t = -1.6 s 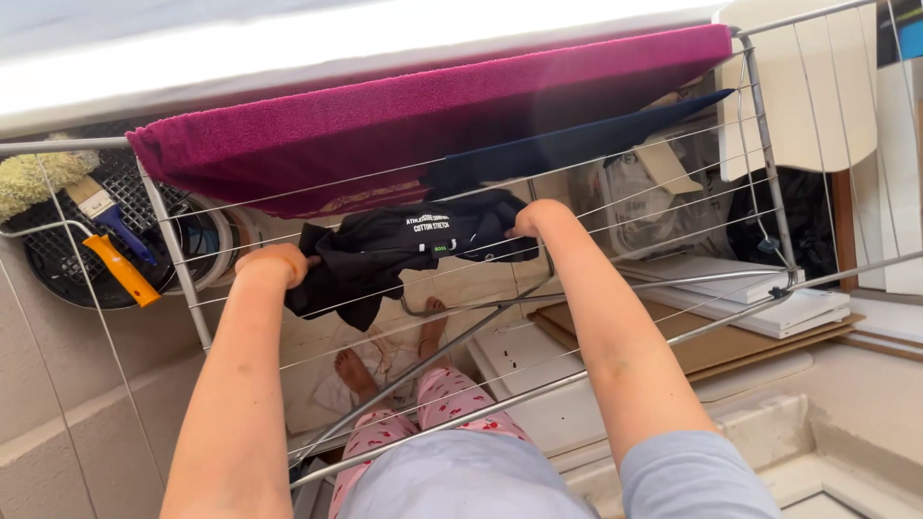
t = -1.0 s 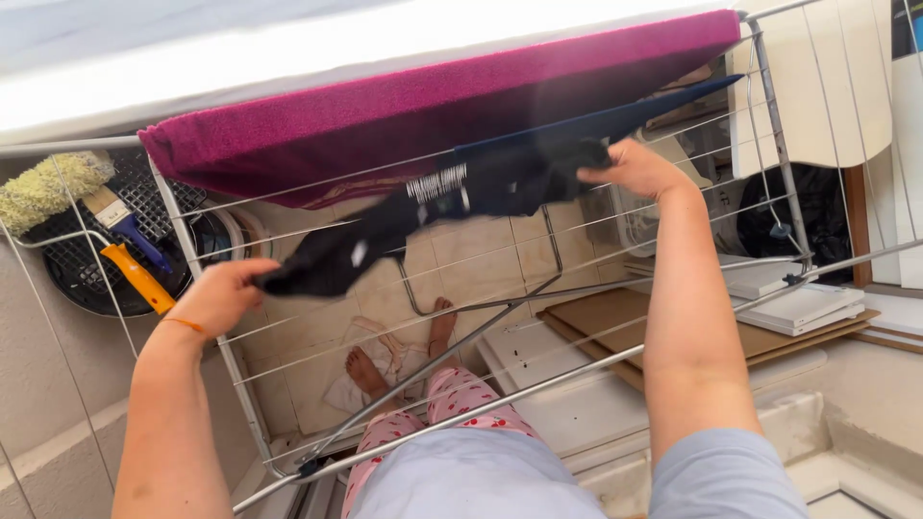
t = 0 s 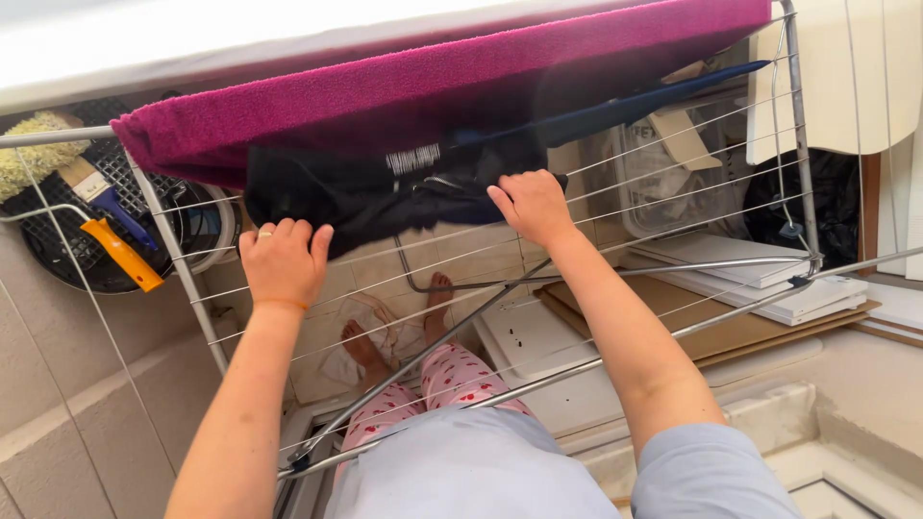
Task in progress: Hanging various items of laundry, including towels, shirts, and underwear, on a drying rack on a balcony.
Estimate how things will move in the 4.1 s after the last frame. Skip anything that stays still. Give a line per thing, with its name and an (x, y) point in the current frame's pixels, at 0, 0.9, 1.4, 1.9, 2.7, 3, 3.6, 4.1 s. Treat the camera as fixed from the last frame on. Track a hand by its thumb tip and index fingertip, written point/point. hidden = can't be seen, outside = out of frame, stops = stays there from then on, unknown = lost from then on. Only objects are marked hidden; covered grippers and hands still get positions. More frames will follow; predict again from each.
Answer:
black shorts with white waistband lettering: (404, 187) (415, 221) (399, 221) (466, 180) (575, 140) stops
left hand: (329, 229)/(308, 237) (318, 251)/(299, 221) (294, 249)/(280, 202) (363, 234)/(358, 204) (504, 216)/(512, 171) (460, 311)/(465, 280) outside outside
right hand: (493, 189)/(506, 191) (423, 199)/(456, 180) (357, 209)/(385, 181) (583, 181)/(590, 154) (678, 152)/(729, 112) (614, 307)/(655, 290) outside outside

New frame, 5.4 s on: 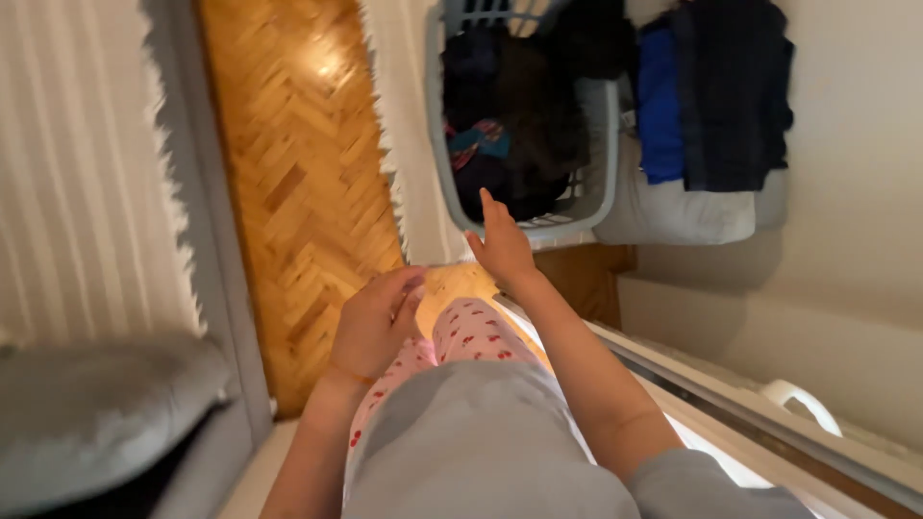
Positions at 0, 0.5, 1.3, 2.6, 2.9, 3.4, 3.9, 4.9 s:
dark brown drawstring shorts: (531, 108) (531, 108) (563, 97) (512, 115) (490, 129) (512, 225) (568, 266) (475, 78)
left hand: (419, 291)/(420, 270) (437, 178)/(438, 160) (608, 27)/outside outside outside (559, 75)/(640, 34) (518, 23)/(537, 20) outside
right hand: (468, 231)/(483, 189) (509, 177)/(509, 166) (681, 23)/outside (480, 158)/(498, 174) (579, 165)/(588, 188) (594, 28)/(624, 44) (723, 355)/(815, 312) (472, 253)/(490, 257)

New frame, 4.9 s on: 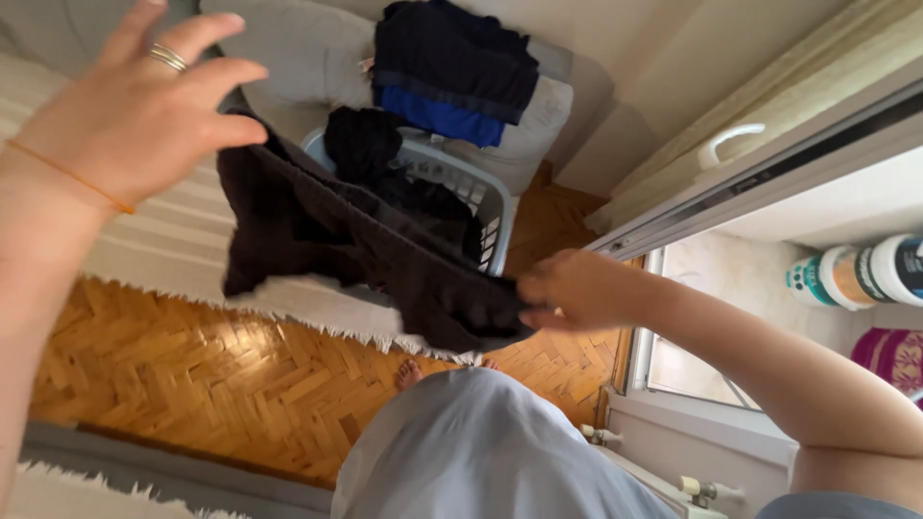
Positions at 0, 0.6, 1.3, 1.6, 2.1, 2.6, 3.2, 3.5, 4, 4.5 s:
dark brown drawstring shorts: (368, 245) (402, 231) (406, 4) (402, 293) (562, 252) (858, 343) outside outside outside outside
left hand: (219, 131)/(254, 133) (233, 232)/(216, 197) (66, 29)/outside (294, 268)/(301, 253) (444, 210)/(440, 196) (822, 254)/(805, 241) outside outside outside outside
right hand: (536, 329)/(543, 316) (547, 209)/(576, 187) outside (548, 252)/(544, 241) (730, 300)/(732, 288) outside outside outside outside outside

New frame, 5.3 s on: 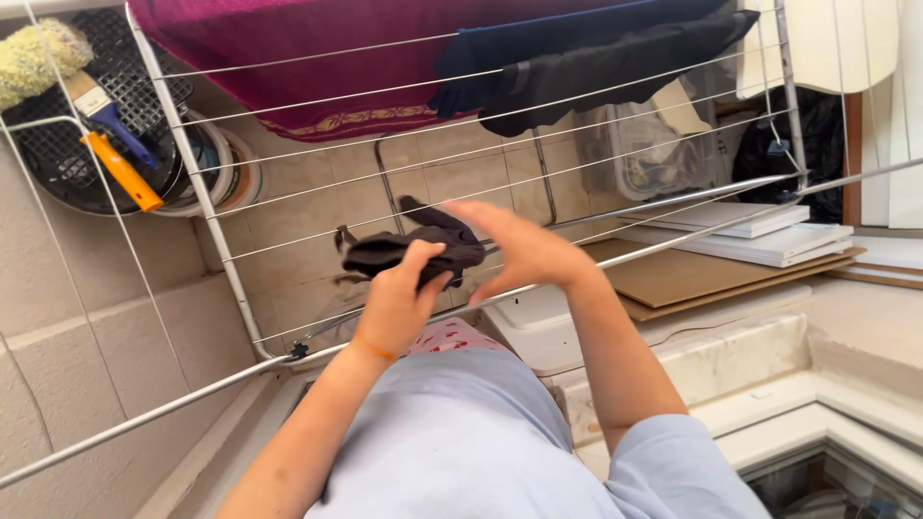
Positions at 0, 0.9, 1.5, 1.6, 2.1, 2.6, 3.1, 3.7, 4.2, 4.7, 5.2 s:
dark brown drawstring shorts: (414, 248) (473, 226) (469, 212) (444, 183) (441, 186) (450, 236) (438, 197) (550, 191) (613, 160) stops
left hand: (447, 276)/(437, 247) (324, 278)/(337, 253) (338, 224)/(339, 197) (318, 166)/(314, 147) (371, 246)/(362, 221) (363, 227)/(351, 243) (337, 254)/(333, 229) (420, 241)/(433, 216) (493, 223)/(519, 198) (421, 340)/(418, 300) outside/(277, 510)
right hand: (478, 296)/(455, 199) (674, 194)/(639, 163) (658, 151)/(640, 126) (631, 108)/(617, 81) (545, 204)/(541, 179) (519, 180)/(531, 172) (566, 174)/(570, 176) (684, 147)/(688, 152) (743, 150)/(785, 140) (584, 245)/(618, 229) (399, 517)/(400, 493)

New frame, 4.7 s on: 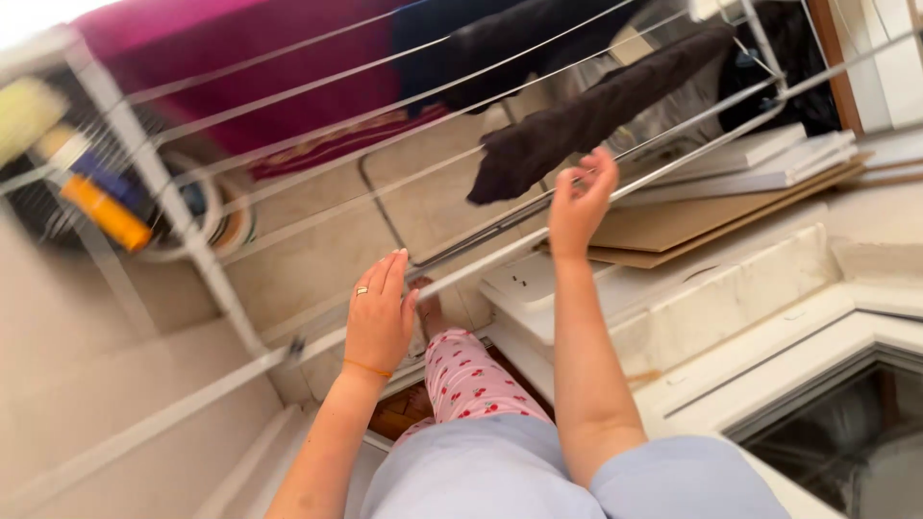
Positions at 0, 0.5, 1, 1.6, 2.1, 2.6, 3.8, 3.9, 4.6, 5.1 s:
left hand: (414, 296)/(402, 252) (326, 505)/(289, 489) outside outside outside outside outside outside unknown
right hand: (565, 174)/(596, 149) (420, 478)/(413, 448) outside outside outside outside outside outside outside unknown

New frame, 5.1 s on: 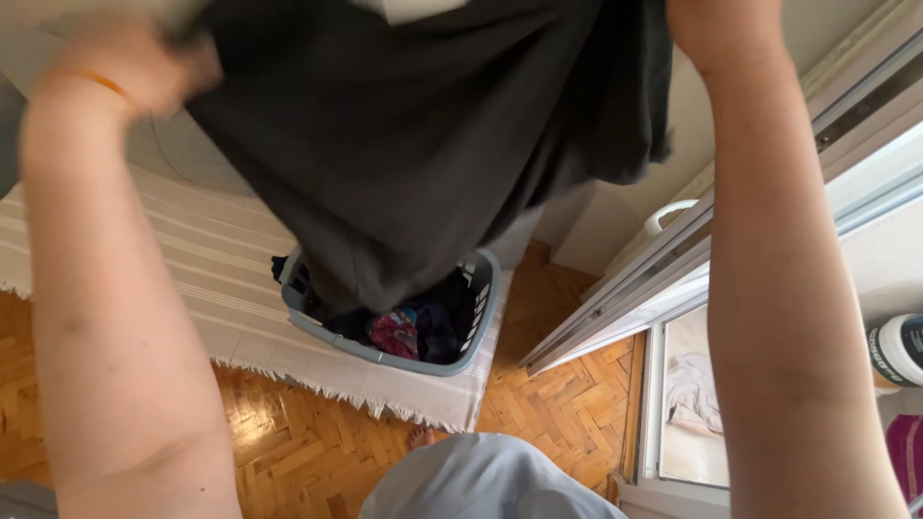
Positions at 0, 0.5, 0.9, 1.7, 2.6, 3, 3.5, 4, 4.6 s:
dark olive shirt: (425, 137) (447, 209) (423, 195) (401, 167) (449, 350) (544, 365) outside (671, 466) (592, 462)
left hand: (217, 64)/(179, 41) (445, 149)/(429, 126) (369, 72)/(370, 92) (293, 258)/(258, 234) (423, 293)/(442, 291) (531, 341)/(549, 358) outside/(766, 427) (747, 463)/(738, 465) (581, 427)/(581, 381)

